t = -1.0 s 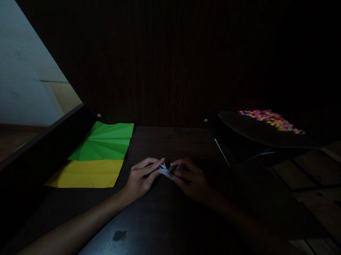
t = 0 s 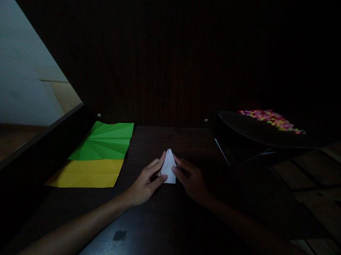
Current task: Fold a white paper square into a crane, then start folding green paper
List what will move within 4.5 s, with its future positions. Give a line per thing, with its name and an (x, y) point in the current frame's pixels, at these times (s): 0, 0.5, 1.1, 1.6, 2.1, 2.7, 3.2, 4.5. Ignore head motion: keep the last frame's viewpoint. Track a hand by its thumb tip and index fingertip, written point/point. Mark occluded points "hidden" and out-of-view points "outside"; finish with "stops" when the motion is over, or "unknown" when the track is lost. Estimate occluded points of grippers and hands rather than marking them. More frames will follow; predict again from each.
white origami paper: (169, 168) (170, 171) (171, 176) (171, 178) (170, 182) (167, 186) (166, 186) (166, 179)
left hand: (168, 176)/(168, 152) (169, 172)/(171, 154) (169, 175)/(173, 158) (173, 180)/(176, 161) (172, 179)/(178, 166) (173, 179)/(173, 183) (174, 181)/(172, 183) (171, 189)/(169, 185)
right hand: (173, 168)/(170, 156) (173, 169)/(168, 159) (174, 164)/(170, 164) (174, 165)/(176, 168) (173, 166)/(178, 171) (172, 172)/(173, 177) (172, 170)/(173, 174) (169, 175)/(174, 182)

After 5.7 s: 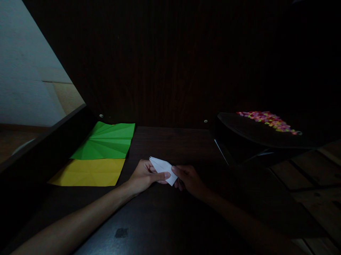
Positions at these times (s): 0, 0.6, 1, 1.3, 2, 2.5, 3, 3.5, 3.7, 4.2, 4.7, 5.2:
white origami paper: (164, 169) (166, 163) (167, 161) (168, 160) (168, 159) (169, 160) (170, 166) (169, 166) (169, 168) (170, 169) (170, 169) (168, 165)
left hand: (172, 177)/(170, 173) (173, 175)/(170, 166) (169, 169)/(169, 156) (166, 168)/(164, 150) (167, 170)/(168, 163) (168, 171)/(167, 167) (166, 170)/(168, 169) (169, 170)/(162, 165) (169, 172)/(161, 166) (169, 173)/(160, 165) (169, 171)/(165, 167) (170, 170)/(173, 172)
right hand: (172, 167)/(174, 183) (173, 163)/(172, 179) (171, 166)/(170, 166) (172, 167)/(171, 154) (172, 167)/(173, 166) (176, 167)/(173, 166) (172, 167)/(174, 167) (171, 168)/(178, 166) (171, 169)/(178, 168) (173, 168)/(178, 164) (172, 173)/(173, 165) (174, 168)/(170, 168)

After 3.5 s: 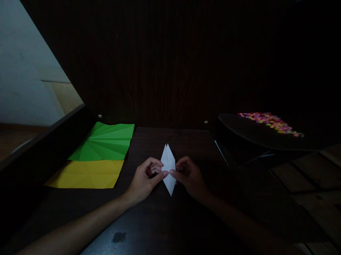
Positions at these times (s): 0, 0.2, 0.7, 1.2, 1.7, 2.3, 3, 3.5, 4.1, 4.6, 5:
left hand: (169, 173)/(162, 168) (169, 175)/(161, 168) (169, 175)/(159, 167) (168, 173)/(164, 170) (170, 173)/(173, 175) (168, 173)/(172, 174) (167, 170)/(163, 153) (168, 173)/(166, 163) stops
right hand: (171, 171)/(177, 168) (171, 171)/(178, 170) (173, 170)/(178, 167) (171, 175)/(172, 168) (173, 171)/(169, 170) (170, 171)/(172, 170) (173, 169)/(173, 154) (174, 168)/(171, 157) (173, 168)/(172, 164) (175, 170)/(170, 163) (173, 172)/(171, 168)

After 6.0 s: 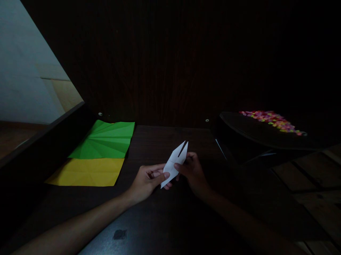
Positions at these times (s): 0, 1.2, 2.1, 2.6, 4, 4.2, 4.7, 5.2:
white origami paper: (173, 165) (177, 170) (172, 173) (173, 173) (170, 172) (171, 171) (168, 170) (165, 164)
left hand: (171, 176)/(175, 167) (174, 178)/(179, 176) (169, 172)/(164, 179) (169, 173)/(169, 184) (171, 173)/(167, 177) (171, 174)/(168, 175) (169, 171)/(165, 175) (165, 166)/(162, 170)
right hand: (175, 165)/(186, 158) (172, 168)/(174, 175) (174, 169)/(177, 185) (173, 171)/(177, 184) (171, 174)/(173, 180) (171, 173)/(173, 177) (172, 171)/(177, 177) (167, 177)/(172, 178)

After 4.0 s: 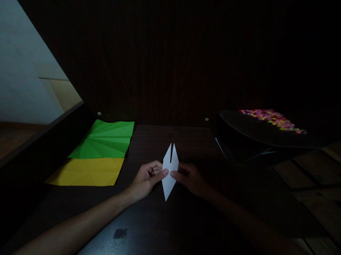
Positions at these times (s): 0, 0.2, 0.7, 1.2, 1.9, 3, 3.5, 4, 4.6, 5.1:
white origami paper: (170, 171) (170, 170) (168, 169) (164, 163) (158, 159) (154, 161) (154, 162) (154, 162) (163, 183) (167, 179)
left hand: (171, 172)/(166, 176) (171, 173)/(168, 174) (169, 170)/(165, 174) (165, 165)/(161, 169) (164, 163)/(165, 163) (162, 162)/(162, 165) (162, 160)/(162, 164) (161, 161)/(160, 165) (172, 190)/(171, 188) (174, 181)/(177, 181)
right hand: (171, 173)/(173, 179) (171, 172)/(173, 176) (172, 169)/(177, 176) (167, 176)/(172, 177) (168, 171)/(171, 170) (169, 171)/(172, 174) (168, 172)/(169, 175) (174, 170)/(170, 172) (171, 168)/(171, 176) (177, 159)/(177, 174)

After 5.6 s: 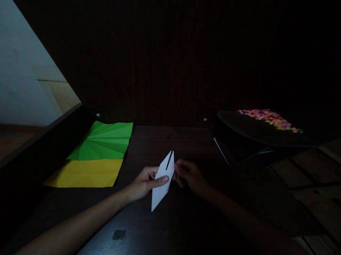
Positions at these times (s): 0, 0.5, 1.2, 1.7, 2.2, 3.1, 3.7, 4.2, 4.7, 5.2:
left hand: (171, 179)/(176, 179) (172, 183)/(172, 187) (172, 185)/(170, 189) (170, 182)/(168, 186) (169, 177)/(168, 182) (169, 176)/(165, 183) (169, 176)/(167, 182) (169, 177)/(164, 185) (171, 177)/(169, 178) (167, 170)/(164, 173)
right hand: (174, 165)/(175, 175) (174, 165)/(174, 168) (177, 178)/(178, 171) (175, 176)/(174, 172) (174, 175)/(173, 169) (171, 175)/(172, 170) (173, 169)/(173, 174) (175, 168)/(177, 163) (172, 170)/(174, 166) (174, 167)/(174, 173)

